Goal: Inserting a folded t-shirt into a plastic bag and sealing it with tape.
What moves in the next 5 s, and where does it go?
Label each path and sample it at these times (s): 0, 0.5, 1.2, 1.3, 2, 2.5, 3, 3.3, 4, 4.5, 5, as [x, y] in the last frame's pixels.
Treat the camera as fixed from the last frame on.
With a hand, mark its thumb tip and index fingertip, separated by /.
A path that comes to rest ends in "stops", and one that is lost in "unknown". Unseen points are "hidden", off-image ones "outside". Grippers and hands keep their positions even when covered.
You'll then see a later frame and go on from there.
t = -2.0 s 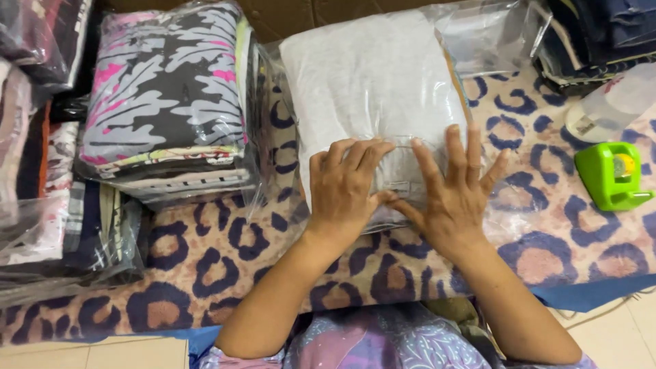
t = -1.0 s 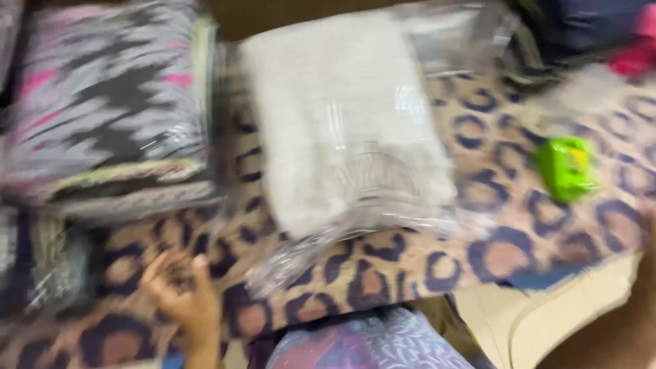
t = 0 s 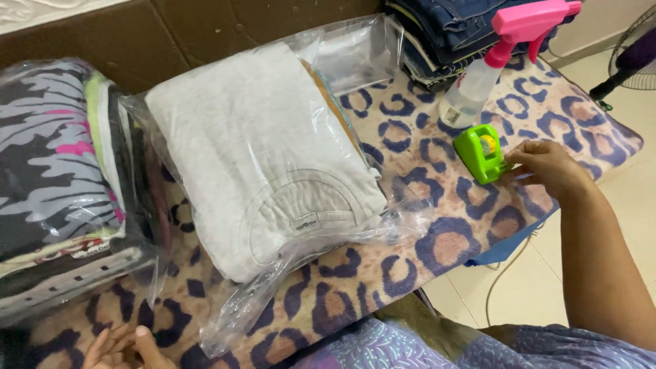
piece of clear tape: hidden [512, 168] [286, 354] [243, 354] [137, 303] [140, 300] [135, 297] hidden hidden hidden hidden
left hand: [137, 326]/[104, 333] [139, 321]/[106, 330] [174, 296]/[112, 303] [165, 289]/[131, 296] [126, 309]/[140, 288] [128, 308]/[141, 290] [143, 298]/[137, 296] [116, 302]/[120, 292] [118, 279]/[44, 311] [101, 295]/[9, 321] [141, 293]/[67, 293]
right hand: [512, 155]/[508, 158] [507, 187]/[512, 190] [302, 363]/[298, 362] [263, 365]/[256, 365] [160, 336]/[146, 309] [159, 329]/[146, 307] [144, 335]/[128, 316] [146, 367]/[131, 347] outside outside [312, 333]/[296, 334]

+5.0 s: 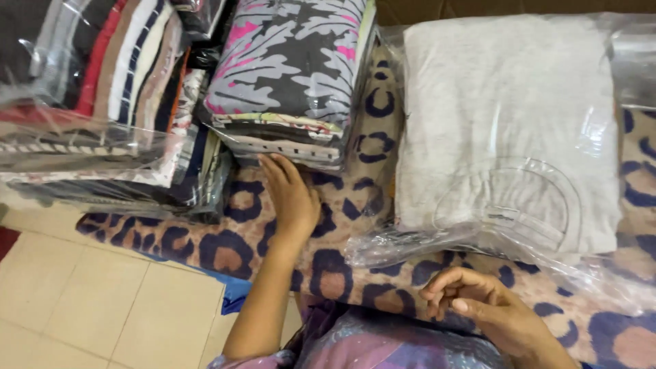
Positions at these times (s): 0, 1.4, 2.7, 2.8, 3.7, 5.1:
clear plastic bag of folded t-shirts with light grey shirt on top: [509, 138] [509, 138] [497, 136] [500, 134] [503, 129] [489, 133]
left hand: [311, 185]/[276, 156] [373, 264]/[356, 258] [369, 224]/[365, 221] [367, 228]/[363, 222] [492, 210]/[492, 183] [615, 283]/[604, 289]
right hand: [456, 306]/[431, 296] [608, 302]/outside [618, 275]/[623, 266] [623, 280]/[625, 269] [622, 282]/[628, 269] [619, 263]/[631, 264]

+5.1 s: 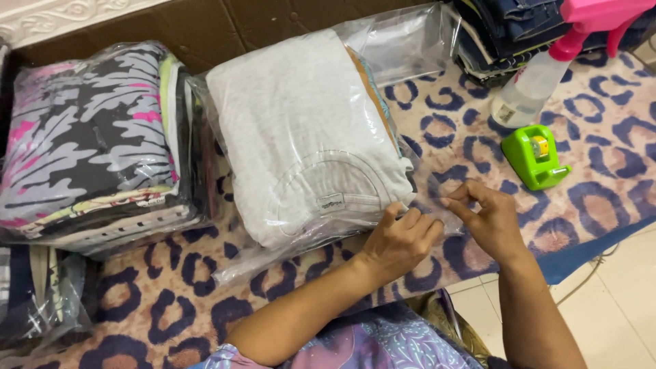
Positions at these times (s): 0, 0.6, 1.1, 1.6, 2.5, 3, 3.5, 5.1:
left hand: [432, 223]/[431, 230] [427, 230]/[424, 220] [418, 225]/[423, 220] [410, 224]/[413, 234] [425, 187]/[422, 196] [422, 188]/[420, 193] [389, 234]/[391, 223] [278, 275]/[261, 262]
right hand: [443, 203]/[448, 200] [444, 232]/[449, 228] [449, 214]/[450, 227] [434, 227]/[435, 222] [438, 229]/[452, 212] [433, 220]/[438, 220] [428, 241]/[431, 217] [496, 208]/[493, 209]

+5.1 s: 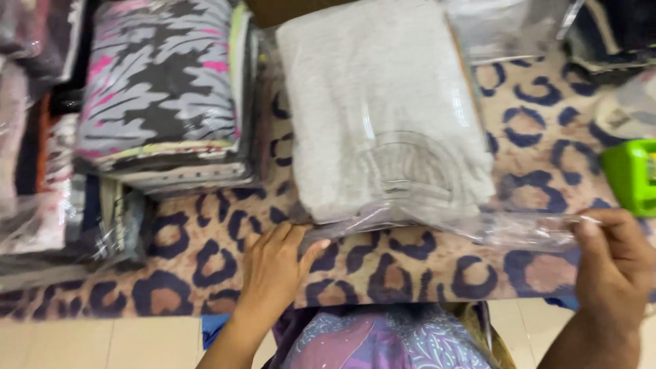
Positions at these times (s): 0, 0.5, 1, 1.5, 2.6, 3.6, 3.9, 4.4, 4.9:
clear plastic bag of folded t-shirts with light grey shirt on top: [384, 113] [386, 116] [391, 109] [369, 110] [359, 119] [381, 114] [388, 110] stops
left hand: [325, 245]/[309, 228] [311, 248]/[302, 244] [296, 245]/[296, 224] [272, 220]/[263, 194] [291, 254]/[288, 253] [308, 243]/[319, 234] [290, 235]/[291, 239] [270, 235]/[257, 218] [317, 257]/[308, 249]
right hand: [586, 221]/[582, 222] [570, 221]/[564, 218] unknown

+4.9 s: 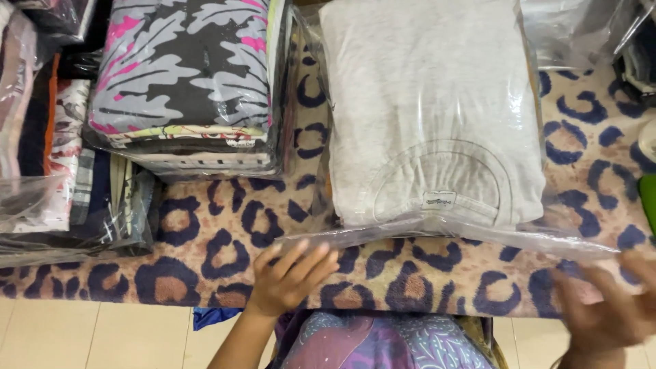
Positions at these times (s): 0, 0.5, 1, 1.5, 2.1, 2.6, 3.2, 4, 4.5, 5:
clear plastic bag of folded t-shirts with light grey shirt on top: [433, 115] [429, 115] [420, 115] [427, 116] [426, 110] [418, 107] [415, 107] [432, 117] stops
left hand: [335, 260]/[331, 253] [312, 246]/[310, 236] [337, 238]/[331, 242] [527, 227]/[527, 228] [538, 201]/[545, 197] [557, 189]/[542, 195] [555, 199]/[541, 204] [544, 245]/[566, 242] [573, 260]/[554, 261] [584, 220]/[623, 216]
right hand: [538, 267]/[570, 266] [558, 259]/[572, 236] [568, 269]/[582, 240] [580, 259]/[577, 242] [560, 242]/[565, 237] [536, 246]/[553, 222] [526, 244]/[533, 236] [578, 261]/[571, 267] [563, 242]/[568, 238] [579, 263]/[577, 238]

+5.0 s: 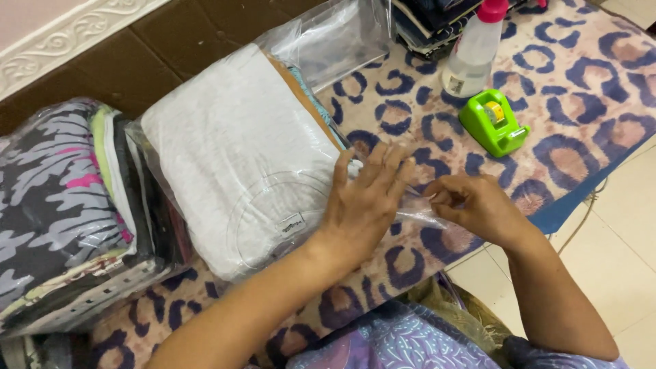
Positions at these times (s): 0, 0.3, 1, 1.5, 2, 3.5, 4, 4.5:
left hand: [390, 189]/[406, 174] [386, 184]/[389, 190] [383, 182]/[384, 196] [377, 181]/[371, 204] [330, 246]/[342, 167] [332, 228]/[325, 185] [296, 217]/[321, 184] [340, 236]/[323, 190]
right hand: [435, 213]/[421, 195] [413, 227]/[400, 158] [401, 248]/[394, 248] [380, 265]/[372, 267] [358, 252]/[359, 265] [347, 253]/[333, 245] [352, 251]/[357, 248] [332, 245]/[325, 247]

